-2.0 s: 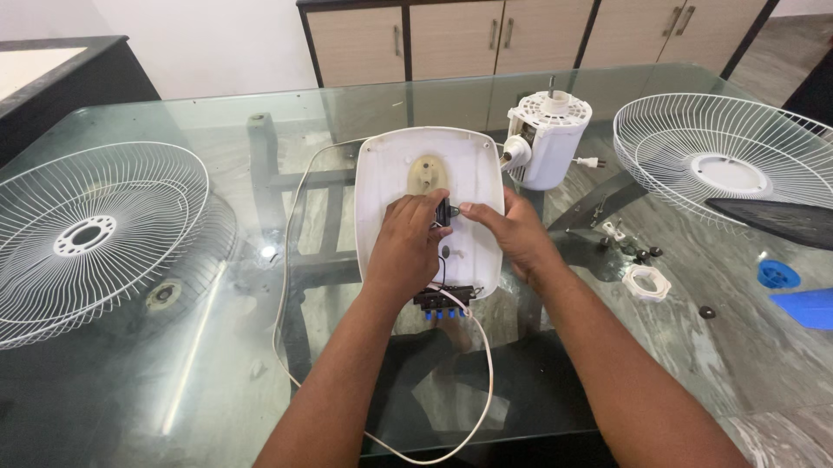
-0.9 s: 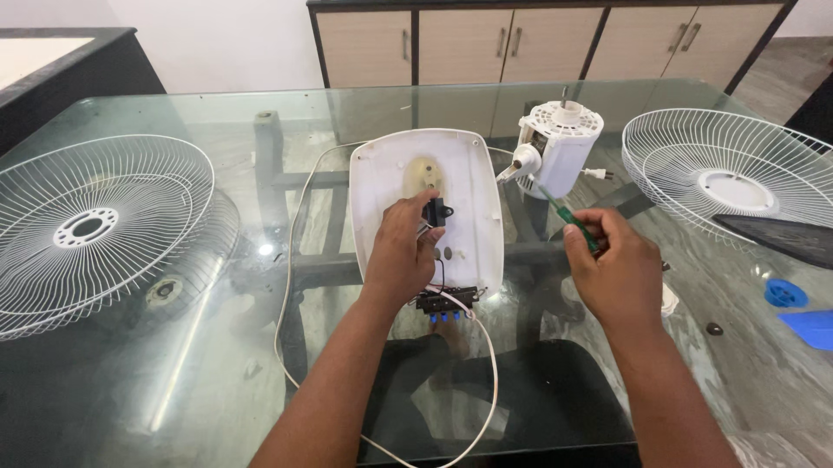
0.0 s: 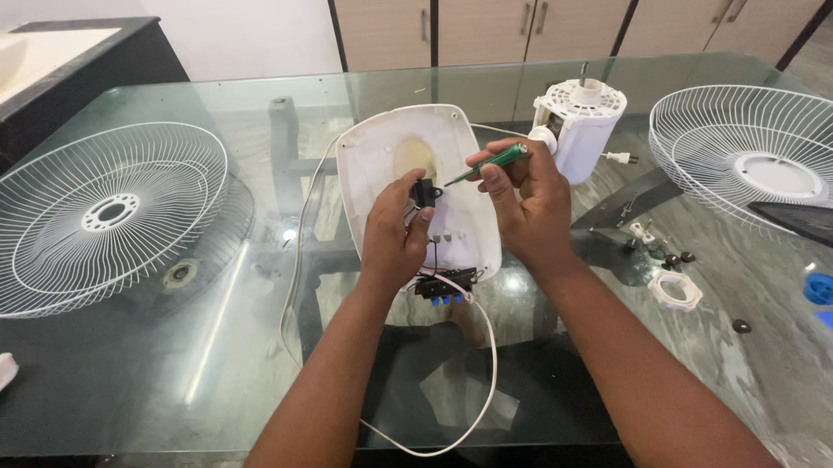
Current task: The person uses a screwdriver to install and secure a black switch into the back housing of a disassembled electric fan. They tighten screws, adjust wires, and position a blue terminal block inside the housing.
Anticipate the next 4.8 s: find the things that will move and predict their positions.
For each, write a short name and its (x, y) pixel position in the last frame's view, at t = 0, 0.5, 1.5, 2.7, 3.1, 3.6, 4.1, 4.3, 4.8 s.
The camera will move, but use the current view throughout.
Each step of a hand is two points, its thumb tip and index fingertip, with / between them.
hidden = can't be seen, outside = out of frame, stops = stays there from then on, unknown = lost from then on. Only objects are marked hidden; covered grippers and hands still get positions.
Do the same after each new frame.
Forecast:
white plastic fan base housing: (419, 191) (418, 192) (411, 197) (518, 220) (511, 216) (513, 217) (486, 219) stops
green screwdriver: (487, 165) (485, 169) (495, 201) (602, 331) (592, 330) (582, 337) (556, 342) stops
small black box component with wires: (424, 192) (415, 190) (421, 178) (540, 193) (529, 191) (521, 196) (513, 206) (510, 210) (507, 209)
switch block with blue buttons: (446, 286) (447, 284) (415, 290) (372, 251) (371, 235) (365, 229) hidden hidden hidden
left hand: (429, 210)/(420, 171) (418, 205)/(408, 169) (418, 189)/(421, 154) (524, 196)/(583, 173) (515, 191)/(556, 195) (538, 169)/(576, 164) (490, 223)/(486, 230) (484, 211)/(517, 219) (492, 216)/(522, 217)
right hand: (485, 166)/(492, 149) (487, 167)/(493, 151) (473, 225)/(489, 191) (579, 291)/(530, 289) (574, 282)/(537, 275) (553, 277)/(485, 281) (532, 285)/(504, 286) (524, 276)/(488, 280) (537, 287)/(495, 280)

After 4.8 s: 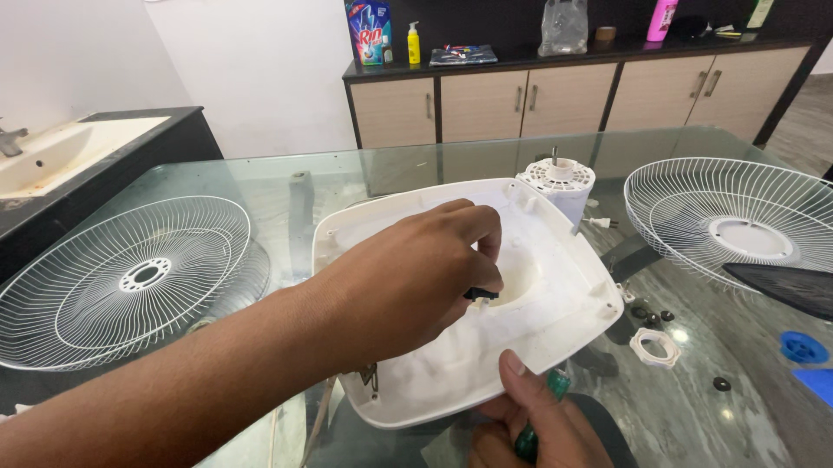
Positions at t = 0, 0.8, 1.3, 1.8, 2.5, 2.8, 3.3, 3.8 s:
white plastic fan base housing: (469, 302) (474, 297) (493, 317) (511, 332) (517, 331) (509, 330) stops
green screwdriver: (541, 413) (553, 405) (589, 413) (623, 415) (802, 295) (707, 248) (662, 234) (644, 234)
small black box component with wires: (479, 292) (485, 292) (513, 301) (519, 310) (526, 321) (517, 317) (524, 319) (531, 322)
switch block with blue buttons: hidden (376, 367) (383, 370) (391, 377) (385, 381) (378, 381) (383, 385) (382, 389)
left hand: (466, 299)/(492, 299) (473, 294)/(494, 291) (500, 295)/(503, 299) (509, 309)/(518, 314) (492, 318)/(523, 317) (493, 321)/(498, 327) (493, 321)/(499, 321) (511, 315)/(542, 306)
right hand: (518, 359)/(484, 351) (533, 353)/(483, 339) (560, 361)/(499, 355) (608, 346)/(572, 322) outside/(808, 209) (710, 270)/(660, 183) (653, 232)/(629, 174) (620, 236)/(617, 175)

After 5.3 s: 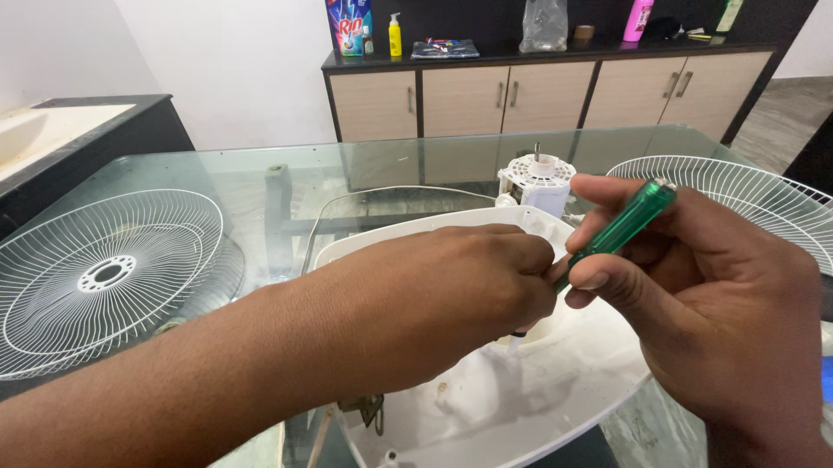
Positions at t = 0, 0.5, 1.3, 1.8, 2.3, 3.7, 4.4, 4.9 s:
white plastic fan base housing: (495, 344) (491, 350) (496, 359) (507, 359) (504, 355) (492, 362) (498, 356) (529, 355)
green screwdriver: (609, 239) (598, 242) (597, 265) (620, 273) (614, 286) outside (563, 445) (571, 437)
small black box component with wires: (518, 333) (507, 334) (507, 344) (519, 354) (525, 353) (487, 418) (507, 427) (520, 413)
switch block with blue buttons: (363, 407) (342, 422) (350, 444) (367, 453) (375, 446) outside outside outside
left hand: (499, 325)/(523, 319) (489, 330)/(535, 307) (487, 375)/(533, 323) (494, 386)/(530, 348) (510, 390)/(543, 349) (490, 435)/(488, 395) (512, 448)/(508, 396) (475, 315)/(476, 282)
right hand: (572, 257)/(590, 188) (562, 266)/(569, 199) (573, 271)/(578, 214) (594, 283)/(598, 214) (585, 308)/(592, 223) (528, 452)/(542, 434) (520, 417)/(522, 400) (552, 420)/(534, 393)

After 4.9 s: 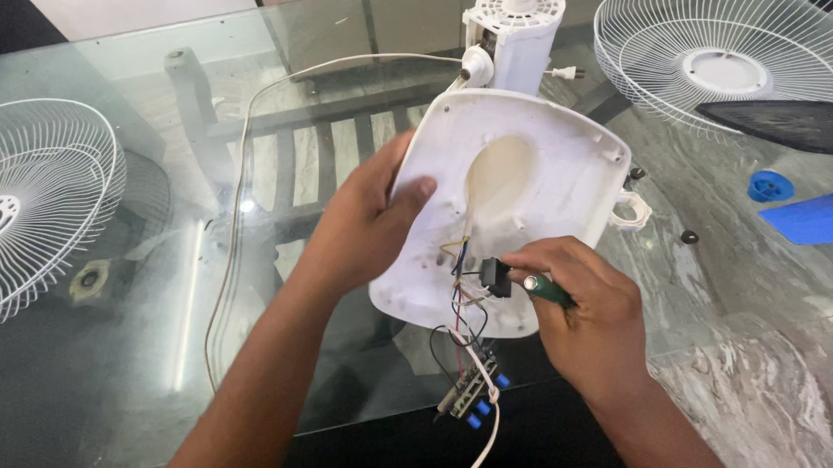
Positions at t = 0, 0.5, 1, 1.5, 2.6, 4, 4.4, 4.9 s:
white plastic fan base housing: (501, 214) (475, 281) (474, 305) (442, 263) (452, 231) (398, 251) stops
green screwdriver: (549, 291) (571, 317) (583, 331) (519, 260) (549, 250) (509, 279) (503, 279) (502, 276)
small black box component with wires: (495, 277) (512, 305) (505, 326) (466, 271) (482, 248) (430, 272) (418, 266) (420, 260)
switch block with blue buttons: (474, 391) (506, 416) (505, 427) (536, 395) (448, 412) stops
left hand: (434, 177)/(432, 139) (401, 325)/(393, 299) (409, 368)/(386, 337) (435, 344)/(457, 396) (490, 271)/(468, 240) (452, 284)/(416, 251) (438, 279)/(405, 245) (422, 270)/(402, 233)
right hand: (529, 279)/(509, 254) (525, 299)/(528, 286) (522, 315)/(525, 301) (483, 257)/(484, 243) (496, 240)/(498, 222) (449, 261)/(450, 250) (443, 261)/(445, 248) (443, 260)/(446, 249)

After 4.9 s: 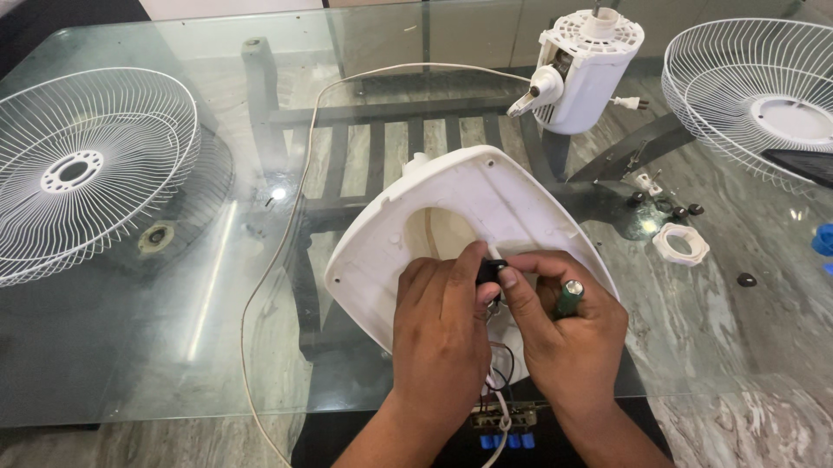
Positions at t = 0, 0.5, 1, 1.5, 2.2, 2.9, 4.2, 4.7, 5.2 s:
white plastic fan base housing: (469, 257) (466, 259) (466, 257) (471, 257) (471, 256) (474, 257) (491, 248) hidden hidden
green screwdriver: (568, 299) (561, 297) (559, 290) (566, 293) (621, 365) (574, 341) (602, 334) hidden hidden
small black box component with wires: (489, 272) (484, 272) (487, 269) (492, 268) (492, 267) (495, 269) (513, 262) hidden hidden
left hand: (496, 282)/(481, 243) (498, 286)/(470, 242) (489, 283)/(473, 240) (507, 288)/(480, 247) (504, 285)/(480, 246) (506, 287)/(484, 248) (528, 284)/(506, 250) (498, 302)/(485, 269) outside
right hand: (508, 275)/(511, 265) (504, 273)/(506, 259) (503, 266)/(502, 256) (509, 269)/(509, 253) (604, 337)/(608, 320) (541, 324)/(560, 299) (590, 342)/(612, 325) unknown

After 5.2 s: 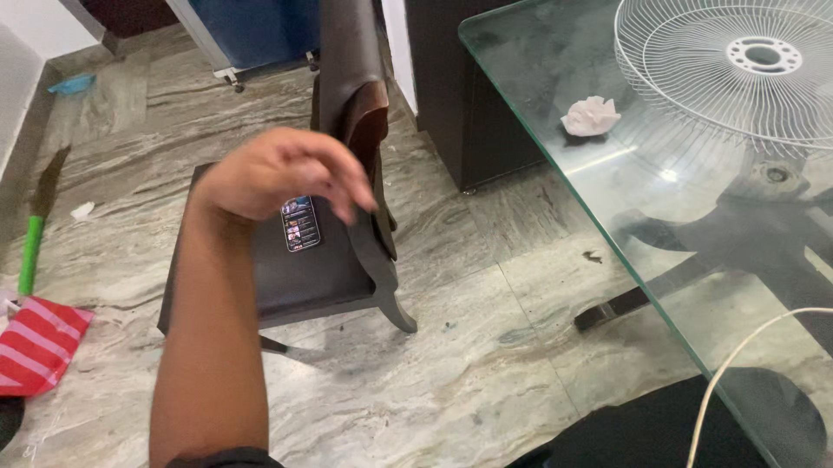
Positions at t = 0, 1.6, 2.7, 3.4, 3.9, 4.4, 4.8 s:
left hand: (316, 176)/(348, 181) (189, 203)/(145, 234) outside outside outside outside outside
right hand: (794, 376)/(810, 357) (699, 366)/(715, 348) outside outside outside outside outside

